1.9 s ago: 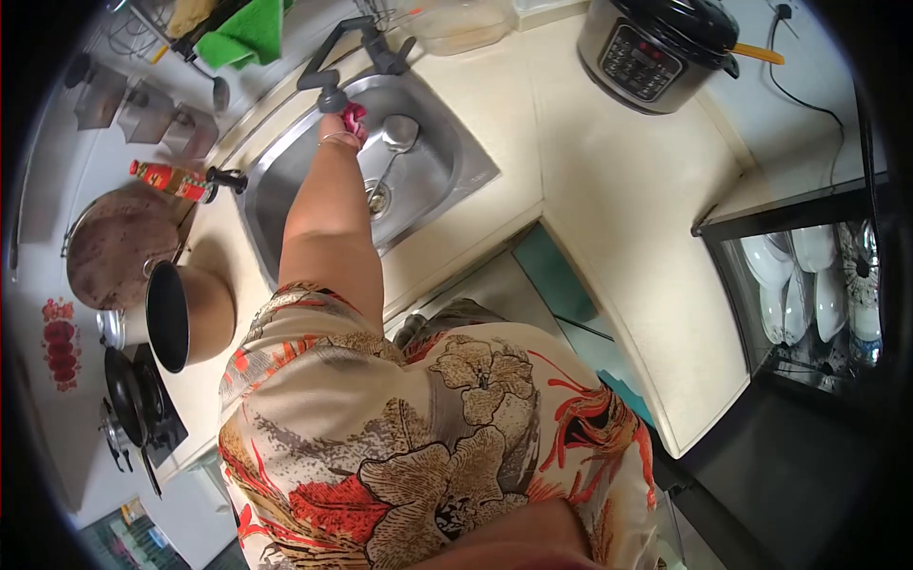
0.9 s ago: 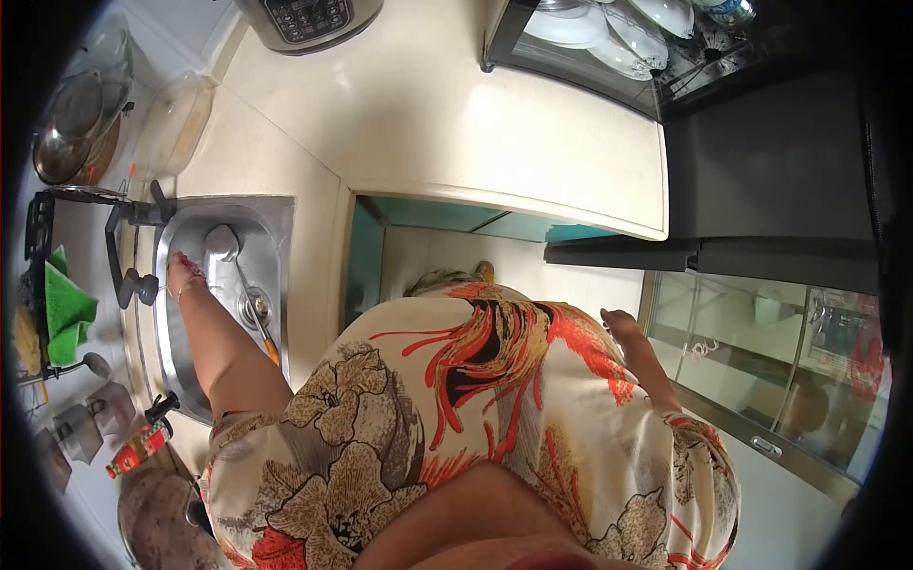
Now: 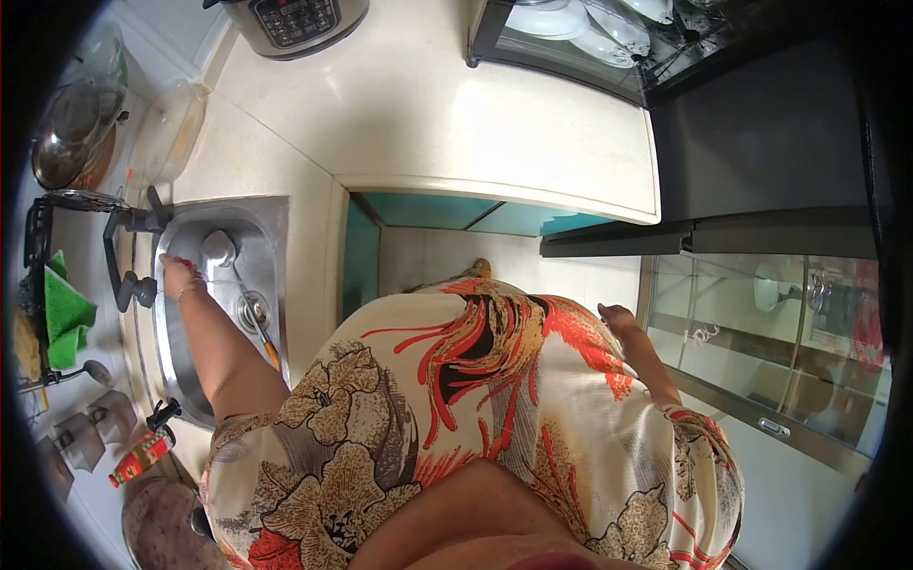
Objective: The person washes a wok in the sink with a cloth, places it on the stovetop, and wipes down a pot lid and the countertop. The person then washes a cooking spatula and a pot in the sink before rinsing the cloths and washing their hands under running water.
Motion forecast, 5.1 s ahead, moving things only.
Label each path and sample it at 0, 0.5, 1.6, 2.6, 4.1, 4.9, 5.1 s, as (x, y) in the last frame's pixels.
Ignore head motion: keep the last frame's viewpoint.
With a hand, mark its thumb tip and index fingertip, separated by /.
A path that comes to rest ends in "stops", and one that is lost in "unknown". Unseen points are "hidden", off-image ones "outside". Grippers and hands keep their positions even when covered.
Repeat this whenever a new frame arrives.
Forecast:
pink cloth: (183, 265) (231, 273) (634, 141) (527, 74) (307, 145) (377, 24) (397, 16)
left hand: (164, 253)/(185, 260) (220, 253)/(228, 261) (329, 258)/(297, 252) (331, 310)/(293, 295) (330, 321)/(285, 304) (233, 274)/(201, 272) (243, 281)/(212, 276)
right hand: (597, 305)/(602, 314) (584, 292)/(592, 295) (626, 132)/(630, 114) (527, 84)/(525, 71) (312, 133)/(315, 131) (372, 25)/(379, 18) (389, 25)/(398, 16)

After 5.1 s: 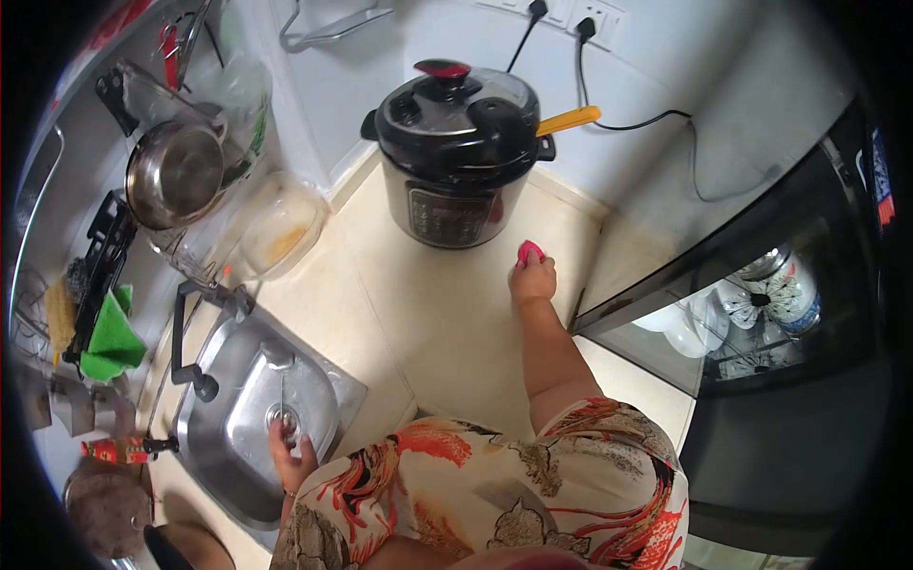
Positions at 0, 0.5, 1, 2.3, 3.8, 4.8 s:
pink cloth: (529, 254) (368, 318) (371, 283) (263, 369) (270, 351) (271, 420)
left hand: (302, 439)/(276, 419) (296, 458)/(273, 438) (258, 505)/(241, 494) (241, 359)/(252, 357) (260, 351)/(253, 345) (254, 411)/(262, 406)
right hand: (519, 261)/(530, 252) (369, 331)/(376, 310) (370, 299)/(374, 283) (376, 400)/(382, 363) stops

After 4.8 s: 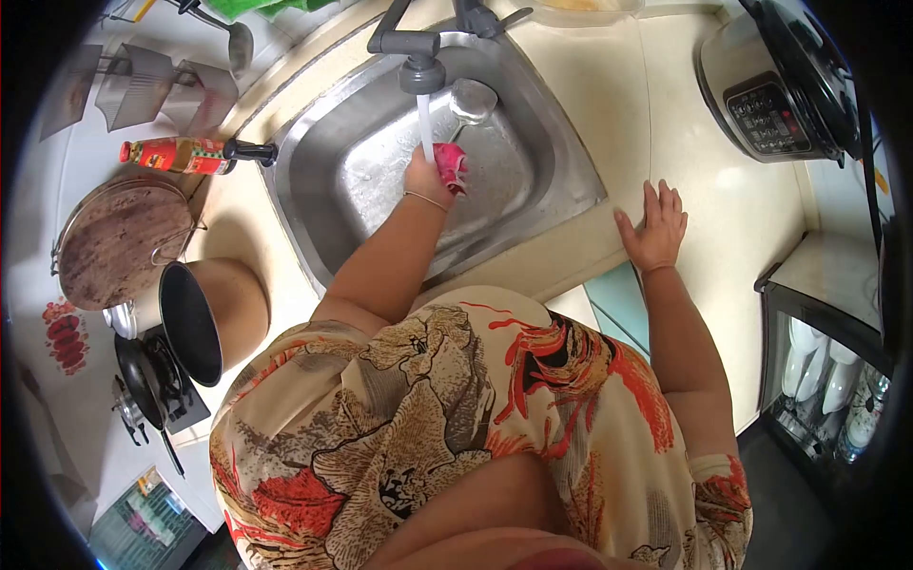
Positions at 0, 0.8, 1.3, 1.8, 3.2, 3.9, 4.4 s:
pink cloth: (449, 165) (554, 133) (411, 260) (452, 163) (464, 92) (448, 157) (432, 160)
metal spatula with wooden handle: (459, 133) (459, 133) (459, 133) (459, 133) (459, 133) (459, 133) (408, 185)
left hand: (434, 144)/(447, 144) (562, 127)/(553, 132) (438, 259)/(422, 259) (449, 139)/(453, 150) (461, 93)/(466, 77) (453, 168)/(447, 171) (445, 145)/(449, 145)

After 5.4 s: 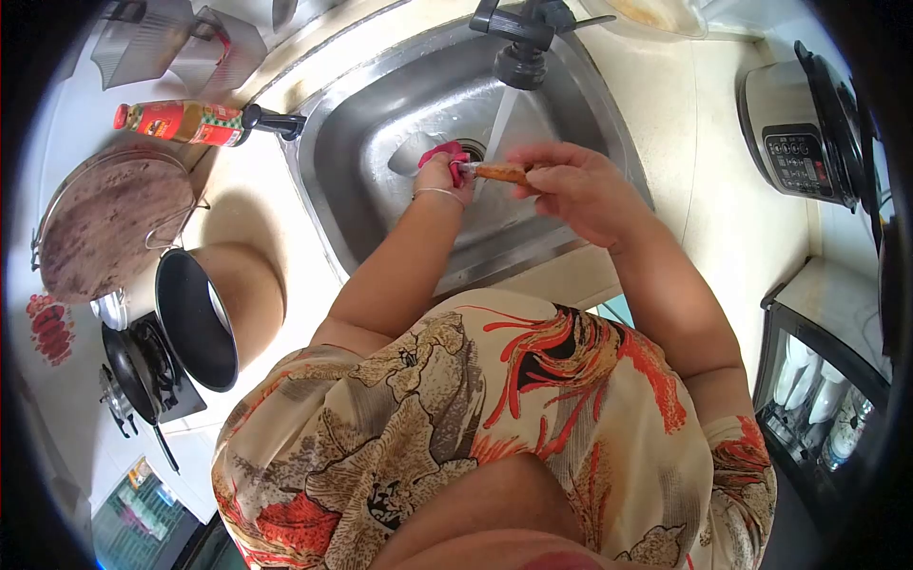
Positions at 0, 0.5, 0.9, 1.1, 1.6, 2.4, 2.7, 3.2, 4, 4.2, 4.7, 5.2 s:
pink cloth: (445, 158) (426, 149) (463, 153) (465, 155) (451, 130) (456, 175) (422, 154) (470, 133) (493, 167) (500, 170) (479, 197) (453, 194)
metal spatula with wooden handle: (462, 167) (457, 137) (486, 172) (493, 167) (518, 181) (535, 202) (540, 194) (543, 187) (558, 186) (579, 201) (608, 214) (605, 236)
left hand: (445, 152)/(445, 150) (423, 140)/(429, 135) (472, 155)/(464, 150) (464, 159)/(455, 156) (459, 140)/(443, 122) (441, 152)/(447, 157) (414, 137)/(426, 135) (470, 119)/(466, 122) (476, 154)/(495, 161) (488, 156)/(499, 155) (482, 180)/(489, 174) (449, 149)/(462, 167)
right hand: (533, 171)/(514, 152) (503, 98)/(505, 103) (531, 200)/(527, 198) (555, 212)/(547, 208) (604, 253)/(591, 240) (617, 271)/(610, 250) (633, 264)/(636, 243) (639, 263)/(643, 245) (635, 273)/(642, 253) (651, 291)/(659, 270) (667, 318)/(676, 297) (674, 341)/(676, 318)

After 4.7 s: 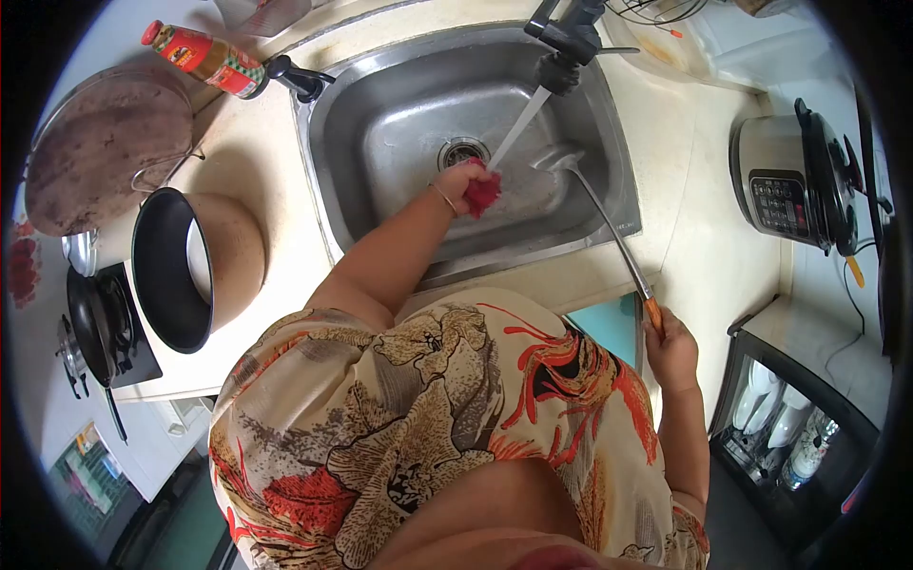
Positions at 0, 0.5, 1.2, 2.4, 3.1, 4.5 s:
pink cloth: (481, 191) (458, 183) (489, 233) (489, 172) (429, 181) (403, 208)
metal spatula with wooden handle: (608, 221) (606, 235) (538, 224) (510, 168) (532, 208) (554, 293)
left hand: (487, 175)/(493, 171) (463, 140)/(471, 160) (507, 186)/(515, 210) (479, 117)/(486, 138) (430, 148)/(431, 175) (382, 158)/(413, 176)
right hand: (649, 325)/(658, 307) (656, 344)/(659, 324) (622, 279)/(625, 257) (569, 240)/(556, 218) (587, 319)/(585, 298) (723, 313)/(747, 297)

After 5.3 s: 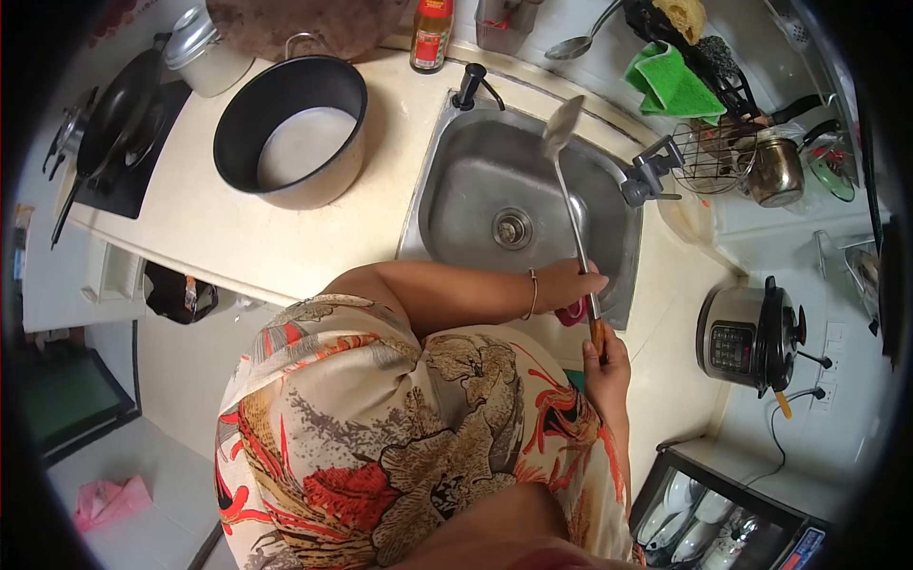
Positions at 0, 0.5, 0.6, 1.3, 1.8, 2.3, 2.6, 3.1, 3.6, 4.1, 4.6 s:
pink cloth: (572, 309) (616, 321) (617, 307) (521, 302) (429, 293) (437, 293) (439, 292) (391, 232) (445, 343) (535, 404) (626, 369)
metal spatula with wooden handle: (573, 225) (621, 289) (628, 291) (209, 190) (77, 142) (107, 133) (109, 133) (85, 176) stops
copper-colored pot with black interior: (291, 133) (291, 133) (291, 133) (291, 133) (291, 133) (291, 133) (291, 133) (291, 133) (300, 130) (359, 188) (488, 246)
left hand: (608, 284)/(597, 292) (607, 347)/(606, 343) (607, 350)/(606, 345) (229, 223)/(235, 215) (74, 157)/(74, 156) (101, 145)/(101, 151) (104, 142)/(102, 146) (205, 165)/(202, 141) (258, 177)/(228, 161) (358, 211)/(322, 170) (541, 286)/(530, 248)
right hand: (594, 343)/(603, 325) (629, 316)/(598, 296) (619, 309)/(593, 297) (549, 291)/(537, 282) (445, 277)/(448, 269) (454, 280)/(457, 274) (458, 279)/(460, 274) (417, 211)/(418, 205) (479, 338)/(474, 321) (567, 406)/(560, 390) (638, 360)/(634, 356)

